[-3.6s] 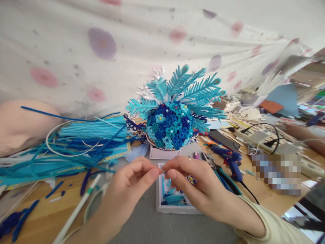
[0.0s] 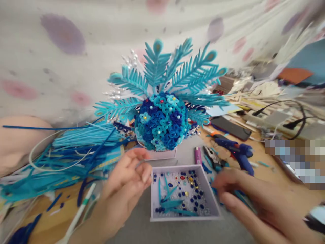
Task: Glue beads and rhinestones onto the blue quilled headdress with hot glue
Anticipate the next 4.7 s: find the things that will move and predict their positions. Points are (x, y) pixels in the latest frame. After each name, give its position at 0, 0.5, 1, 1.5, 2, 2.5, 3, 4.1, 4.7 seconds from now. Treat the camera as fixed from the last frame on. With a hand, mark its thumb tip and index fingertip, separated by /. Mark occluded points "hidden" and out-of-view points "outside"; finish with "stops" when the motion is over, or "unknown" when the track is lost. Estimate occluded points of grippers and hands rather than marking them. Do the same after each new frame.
blue hot glue gun: (238, 150) (238, 150) (238, 150) (238, 150) (239, 153) (237, 153) (260, 154) (238, 168) (215, 159)
left hand: (147, 180)/(144, 158) (170, 184)/(156, 171) (147, 168)/(135, 161) (151, 177)/(151, 178) (176, 186)/(188, 190) (177, 185)/(180, 190) (180, 175)/(188, 179) (178, 194)/(185, 197) (176, 197)/(186, 202)
right hand: (221, 200)/(219, 200) (178, 200)/(193, 222) (225, 220)/outside (270, 160)/(293, 143) (230, 158)/(238, 159) (232, 160)/(242, 169) (245, 157)/(243, 156) (220, 166)/(218, 174) (200, 157)/(212, 165)

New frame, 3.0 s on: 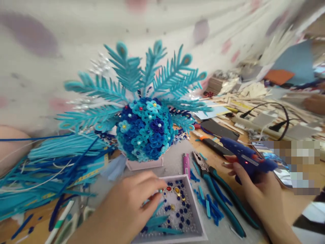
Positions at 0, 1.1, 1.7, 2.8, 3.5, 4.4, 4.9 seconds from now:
blue hot glue gun: (246, 158) (215, 189) (195, 172) (203, 165) (199, 167) (193, 164) (189, 169)
left hand: (159, 189)/(168, 192) (155, 213)/(163, 215) (154, 215)/(164, 221) (162, 194)/(167, 201) (164, 205)/(174, 209) (163, 202)/(170, 207) (166, 216)/(169, 219)
right hand: (231, 163)/(231, 160) (197, 183)/(198, 189) (179, 169)/(193, 177) (183, 165)/(191, 169) (181, 168)/(195, 174) (178, 165)/(195, 172) (174, 168)/(188, 175)

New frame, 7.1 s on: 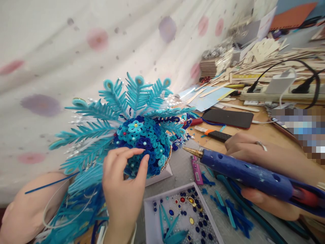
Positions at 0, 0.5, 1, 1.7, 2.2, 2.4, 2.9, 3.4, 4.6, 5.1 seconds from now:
blue hot glue gun: hidden (255, 174) (230, 153) (223, 159) (223, 157) (223, 153) (185, 225) (154, 225) (165, 211) (165, 210)
dark blue bead: hidden hidden hidden hidden hidden hidden (104, 211) (100, 187) (107, 189) (113, 189)
left hand: (142, 154)/(141, 152) (142, 153)/(140, 151) (158, 197)/(165, 210) (181, 199)/(189, 200) (182, 200)/(187, 207) unknown

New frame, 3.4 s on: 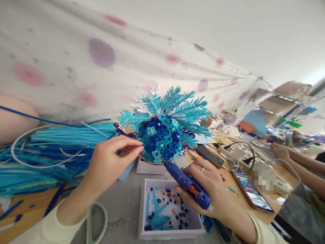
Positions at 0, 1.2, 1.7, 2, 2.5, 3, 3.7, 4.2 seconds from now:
blue hot glue gun: (186, 183) (180, 184) (180, 184) (181, 183) (175, 185) (218, 186) (224, 183) (225, 184)
dark blue bead: (143, 145) (145, 150) (147, 153) (148, 153) (149, 153) (157, 162) hidden hidden
left hand: (140, 147)/(142, 147) (141, 149)/(141, 150) (144, 153)/(145, 154) (146, 152)/(145, 154) (146, 152)/(145, 155) (153, 163)/(157, 164) (157, 159)/(161, 152) (159, 157)/(160, 150)
right hand: (177, 184)/(184, 180) (173, 187)/(182, 187) (172, 184)/(183, 187) (173, 182)/(185, 187) (168, 186)/(178, 186) (205, 184)/(207, 184) (211, 179)/(211, 177) (210, 180)/(210, 177)

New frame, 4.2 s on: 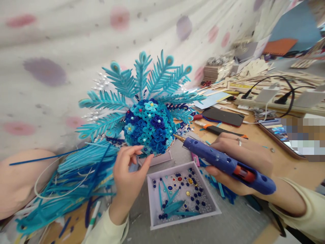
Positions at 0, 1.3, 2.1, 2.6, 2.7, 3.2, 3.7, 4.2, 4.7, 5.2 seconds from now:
blue hot glue gun: (226, 163) (214, 138) (214, 143) (187, 173) (185, 171) (183, 167) (184, 166) (216, 146) (248, 144) (251, 145)
light blue pearl bead: hidden hidden hidden hidden (130, 170) (126, 168) (128, 166) (142, 163) (156, 150) hidden
left hand: (148, 153)/(143, 147) (180, 177)/(189, 174) (189, 186)/(190, 189) (136, 172)/(148, 174) (130, 168)/(137, 166) (121, 166)/(128, 169) (122, 166)/(129, 169) (138, 163)/(143, 165) (150, 150)/(155, 151) (150, 148)/(156, 148)
right hand: (203, 165)/(205, 158) (212, 140)/(205, 154) (213, 147)/(206, 159) (177, 176)/(182, 168) (175, 173)/(182, 167) (174, 169)/(188, 171) (175, 169)/(188, 171) (200, 147)/(206, 152) (227, 147)/(220, 144) (229, 150)/(218, 148)

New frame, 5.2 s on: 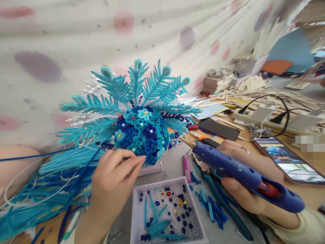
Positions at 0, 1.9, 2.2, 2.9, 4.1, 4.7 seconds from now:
blue hot glue gun: (244, 174) hidden (213, 152) (197, 157) (196, 159) (195, 159)
left hand: (139, 159)/(145, 160) (138, 161)/(140, 161) (131, 196)/(125, 222) (145, 200)/(151, 211) (139, 205)/(152, 209) (144, 201)/(155, 208)

